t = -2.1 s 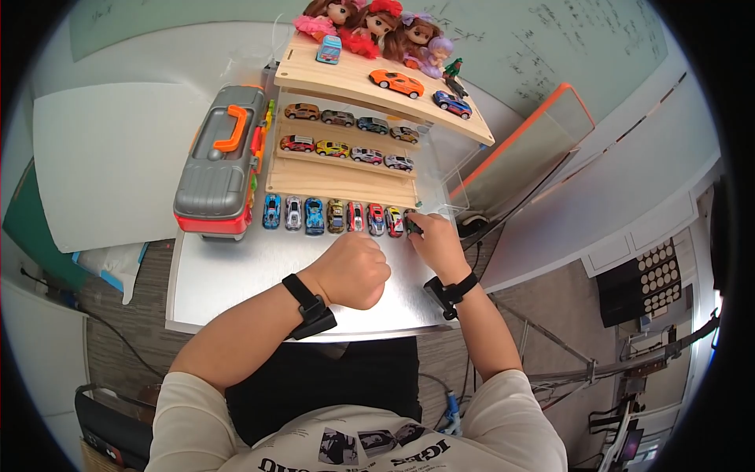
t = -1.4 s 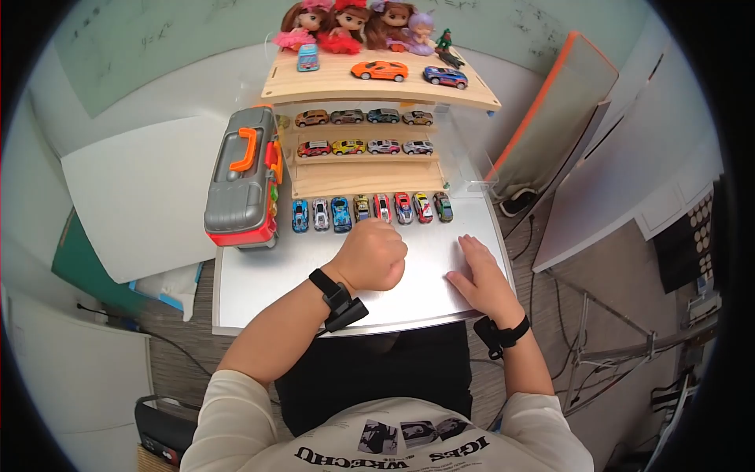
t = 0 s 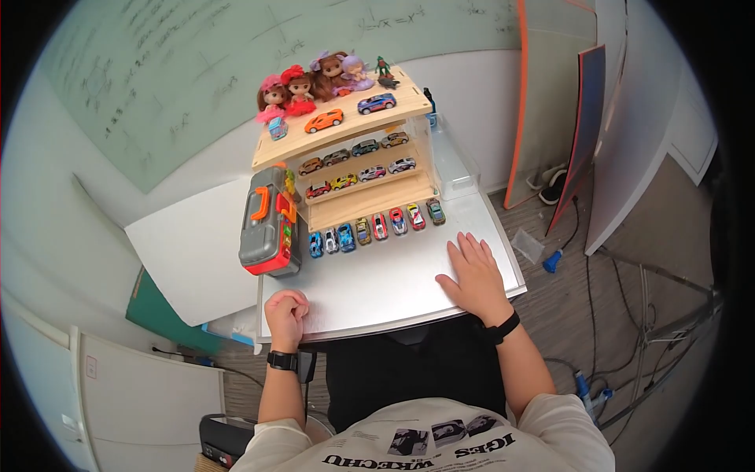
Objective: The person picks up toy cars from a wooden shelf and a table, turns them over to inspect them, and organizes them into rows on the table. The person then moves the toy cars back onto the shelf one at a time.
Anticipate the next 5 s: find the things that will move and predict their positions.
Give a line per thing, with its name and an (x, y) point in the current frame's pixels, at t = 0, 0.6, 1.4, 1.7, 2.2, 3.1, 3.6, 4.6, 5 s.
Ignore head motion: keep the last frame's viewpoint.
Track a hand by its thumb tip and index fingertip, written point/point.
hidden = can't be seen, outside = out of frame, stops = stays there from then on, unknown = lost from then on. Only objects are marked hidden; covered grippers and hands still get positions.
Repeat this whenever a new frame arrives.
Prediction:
silver and black toy car: (402, 165) (400, 167) (332, 277) (320, 276) (317, 268) stops
white and pink toy car: (373, 173) (373, 173) (373, 173) (373, 173) (373, 173) (373, 173) (372, 174) (333, 270) (333, 266)
left hand: (299, 300)/(303, 301) (297, 305)/(302, 305) (304, 304)/(304, 293) (330, 297)/(316, 270) (323, 283)/(322, 263) (318, 288)/(312, 263) (304, 293)/(304, 285) (305, 293)/(304, 292) (305, 291)/(305, 294)
right hand: (441, 277)/(453, 244) (403, 174)/(395, 162) (322, 284)/(339, 275) (370, 283)/(379, 277) (437, 282)/(432, 271) (426, 271)/(421, 261) (375, 176)/(371, 165) (337, 283)/(326, 263) (336, 279)/(328, 261)

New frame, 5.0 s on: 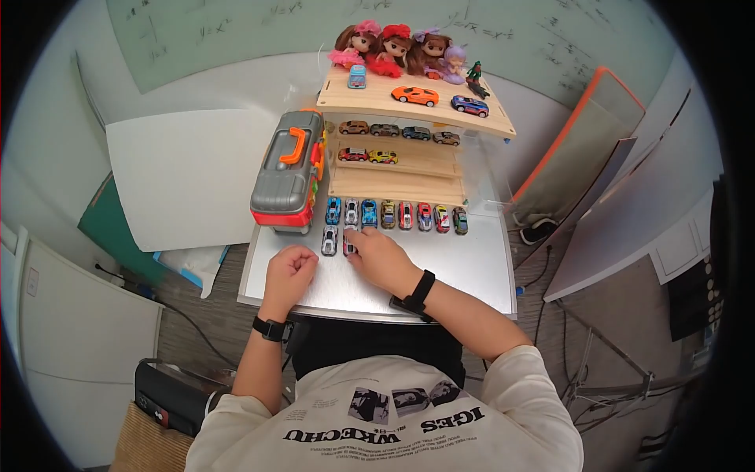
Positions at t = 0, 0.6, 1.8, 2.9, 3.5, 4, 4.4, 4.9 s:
yellow toy car: (382, 157) (382, 157) (379, 240) (371, 243) stops
red toy car with white roof: (353, 155) (353, 155) (353, 155) hidden (412, 245) (392, 240) (390, 234) (388, 243)
left hand: (314, 259)/(313, 262) (370, 219)/(367, 209) (382, 267)/(395, 255) (367, 164)/(366, 152) (412, 271)/(425, 261) (395, 266)/(403, 256) (395, 256)/(404, 247) (397, 215)/(399, 200)
right hand: (353, 257)/(349, 234) (456, 180)/(440, 172) (473, 186)/(453, 177) stops

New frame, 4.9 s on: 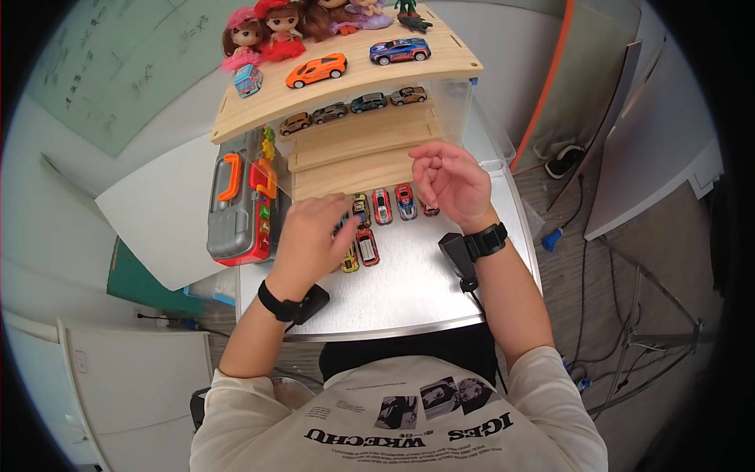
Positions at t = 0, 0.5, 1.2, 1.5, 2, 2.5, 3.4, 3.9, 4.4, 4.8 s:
tan and gray toy car: (408, 96) (408, 96) (400, 102) (395, 230) (390, 253) (390, 242) stops
teal toy car: (368, 103) (368, 103) (368, 103) (368, 103) (368, 103) (368, 103) (372, 97) (410, 257) (410, 237) (412, 238)
left hand: (354, 224)/(352, 204) (318, 200)/(321, 191) (306, 205)/(309, 196) stops
right hand: (445, 157)/(414, 152) (410, 153)/(403, 139) (403, 111)/(405, 99) (385, 242)/(403, 228) (390, 273)/(380, 242) (378, 210)/(378, 179) (374, 107)/(376, 87) (414, 270)/(412, 242) (409, 259)/(410, 224) (406, 236)/(406, 199)

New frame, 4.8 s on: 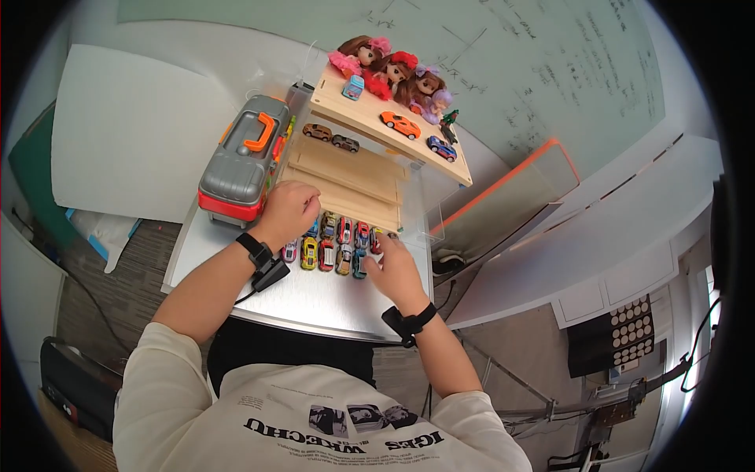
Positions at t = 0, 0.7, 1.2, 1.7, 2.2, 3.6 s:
dark olive toy car: (346, 143) (347, 144) (387, 265) (380, 267) (384, 267) (387, 267)
brown toy car: (317, 132) (317, 132) (317, 132) (317, 132) (317, 132) (405, 297)
left hand: (314, 198)/(315, 196) (316, 202)/(320, 199) (322, 207)/(326, 203) (320, 203)/(323, 199) (327, 200)/(328, 189) (394, 317)/(412, 303)
right hand: (368, 257)/(378, 233) (348, 151)/(356, 147) (382, 268)/(394, 269) (379, 281)/(380, 260) (381, 278)/(389, 256) (401, 315)/(408, 290)

